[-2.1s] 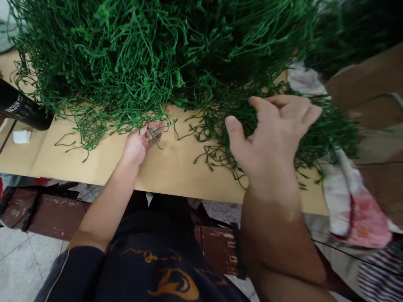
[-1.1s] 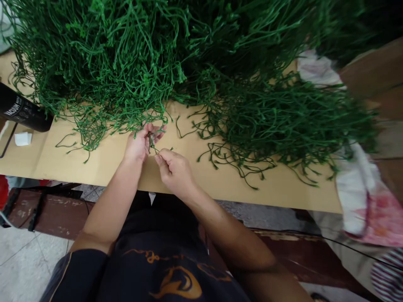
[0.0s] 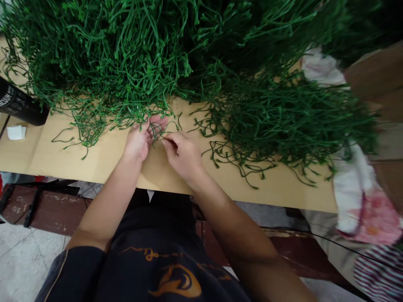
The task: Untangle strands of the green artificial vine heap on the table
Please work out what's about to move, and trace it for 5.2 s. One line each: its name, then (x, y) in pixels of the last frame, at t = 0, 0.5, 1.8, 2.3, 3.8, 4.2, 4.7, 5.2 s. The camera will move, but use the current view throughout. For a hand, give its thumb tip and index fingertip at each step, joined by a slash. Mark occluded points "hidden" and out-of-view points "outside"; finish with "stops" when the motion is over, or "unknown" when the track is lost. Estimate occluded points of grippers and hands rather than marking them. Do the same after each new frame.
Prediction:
green artificial vine strand: (164, 137) (168, 157) hidden hidden hidden hidden hidden hidden
green artificial vine strand: hidden hidden hidden hidden hidden (158, 149) (170, 139) (178, 140)
left hand: (149, 116)/(158, 118) (142, 113)/(150, 116) (151, 111)/(156, 123) (164, 116)/(161, 132) (163, 113)/(157, 129) (160, 117)/(162, 129) (162, 109)/(163, 127) (167, 113)/(166, 129)
right hand: (165, 142)/(163, 144) (173, 169)/(173, 176) (242, 132)/(242, 132) (165, 126)/(171, 126) (166, 132)/(159, 140) (161, 150)/(157, 159) (174, 140)/(172, 152) (184, 131)/(178, 143)

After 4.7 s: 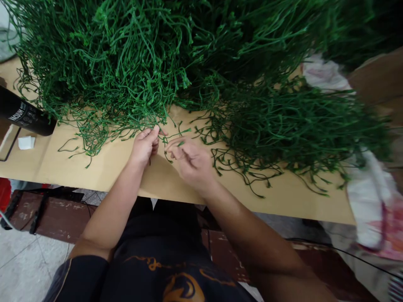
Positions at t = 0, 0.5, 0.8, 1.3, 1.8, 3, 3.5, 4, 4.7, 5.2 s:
small bunch of green vine strands: (156, 134) (159, 135) (159, 136) (156, 132) (156, 137) (160, 133) (159, 134) (166, 133) (156, 132) (155, 130)
green artificial vine strand: (170, 148) (177, 150) (166, 159) hidden hidden hidden hidden hidden hidden hidden
green artificial vine strand: hidden hidden hidden hidden hidden hidden hidden hidden (166, 142) (130, 231)
left hand: (162, 119)/(163, 136) (166, 123)/(166, 138) (155, 119)/(155, 134) (159, 124)/(160, 136) (161, 137)/(161, 141) (168, 132)/(163, 141) (165, 128)/(161, 139) (172, 128)/(162, 141) (162, 129)/(159, 137) unknown
right hand: (173, 149)/(172, 161) (182, 141)/(177, 153) (157, 182)/(159, 193) (218, 125)/(238, 97) (159, 140)/(155, 137) (214, 129)/(217, 120) (169, 142)/(176, 150) (164, 142)/(170, 128) (169, 143)/(165, 150) (149, 200)/(151, 209)

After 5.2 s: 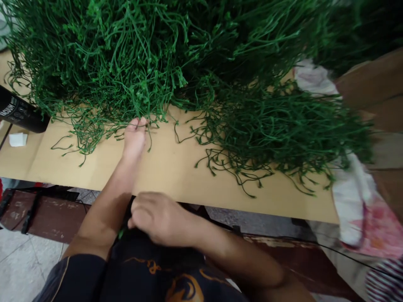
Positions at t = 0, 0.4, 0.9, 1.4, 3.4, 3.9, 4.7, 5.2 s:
green artificial vine strand: hidden (158, 143) (164, 132) (164, 131) (326, 69) hidden hidden hidden
right hand: (143, 198)/(144, 208) (178, 141)/(188, 129) (172, 132)/(167, 141) (170, 125)/(176, 126) (319, 72)/(276, 69) (167, 126)/(166, 138) (198, 139)/(199, 134) (175, 134)/(179, 133)

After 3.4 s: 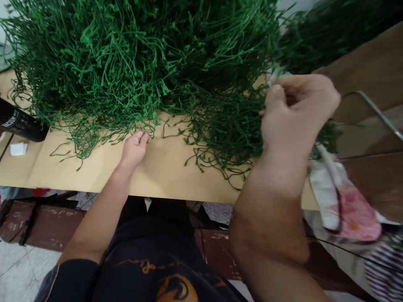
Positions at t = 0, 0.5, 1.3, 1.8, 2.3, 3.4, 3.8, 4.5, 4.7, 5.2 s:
long tangled bunch of green vine strands: hidden hidden (146, 135) (151, 140) (146, 140) (144, 140) (100, 108) (133, 146) stops
left hand: (149, 135)/(147, 144) (151, 137)/(148, 146) (162, 152)/(160, 160) (154, 152)/(147, 139) (129, 140)/(133, 137) (142, 133)/(142, 135) (101, 90)/(113, 99) (146, 138)/(141, 152) (144, 130)/(144, 143) (139, 124)/(139, 137)
right hand: (267, 83)/(239, 81) (157, 130)/(157, 141) (184, 141)/(186, 136) (164, 137)/(168, 136) (178, 132)/(180, 133) (146, 141)/(149, 139) (154, 143)/(152, 131) (147, 148)/(150, 153) (152, 144)/(155, 154) (150, 145)/(154, 157)

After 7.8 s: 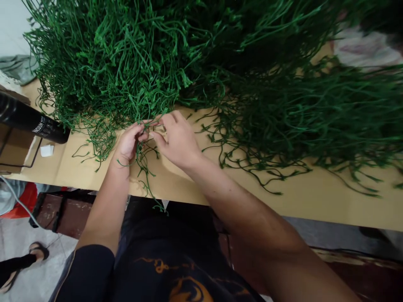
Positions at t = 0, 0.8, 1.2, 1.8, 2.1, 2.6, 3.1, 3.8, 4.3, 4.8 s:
green artificial vine strand: hidden hidden hidden hidden (156, 136) (174, 147) hidden hidden hidden hidden
left hand: (144, 123)/(150, 124) (146, 113)/(145, 126) (154, 119)/(151, 131) (152, 121)/(152, 131) (157, 121)/(156, 131) (152, 117)/(153, 129) (163, 127)/(160, 136) (154, 132)/(151, 139) (148, 127)/(150, 131) (146, 129)/(148, 131)
right hand: (152, 132)/(153, 126) (141, 155)/(150, 167) (262, 105)/(279, 92) (161, 133)/(161, 127) (158, 141)/(156, 146) (182, 155)/(188, 167) (164, 128)/(152, 120) (155, 129)/(148, 123) (156, 131)/(153, 122) (147, 140)/(147, 148)

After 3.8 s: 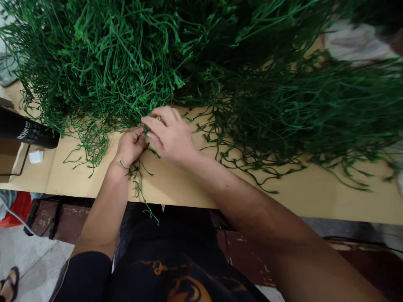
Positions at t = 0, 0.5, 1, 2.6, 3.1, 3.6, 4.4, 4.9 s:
long tangled bunch of green vine strands: (139, 149) (138, 150) (138, 152) (136, 150) (127, 150) (128, 149) (145, 148) (146, 142)
left hand: (149, 134)/(146, 142) (142, 130)/(144, 133) (140, 131)/(143, 133) (134, 116)/(138, 129) (108, 112)/(117, 128) (106, 110)/(120, 125) (120, 114)/(133, 119) (150, 133)/(149, 127)
right hand: (150, 132)/(142, 126) (151, 134)/(147, 125) (141, 145)/(141, 153) (146, 165)/(149, 170) (229, 112)/(257, 81) (134, 140)/(135, 146) (148, 139)/(156, 151) (156, 132)/(159, 144)

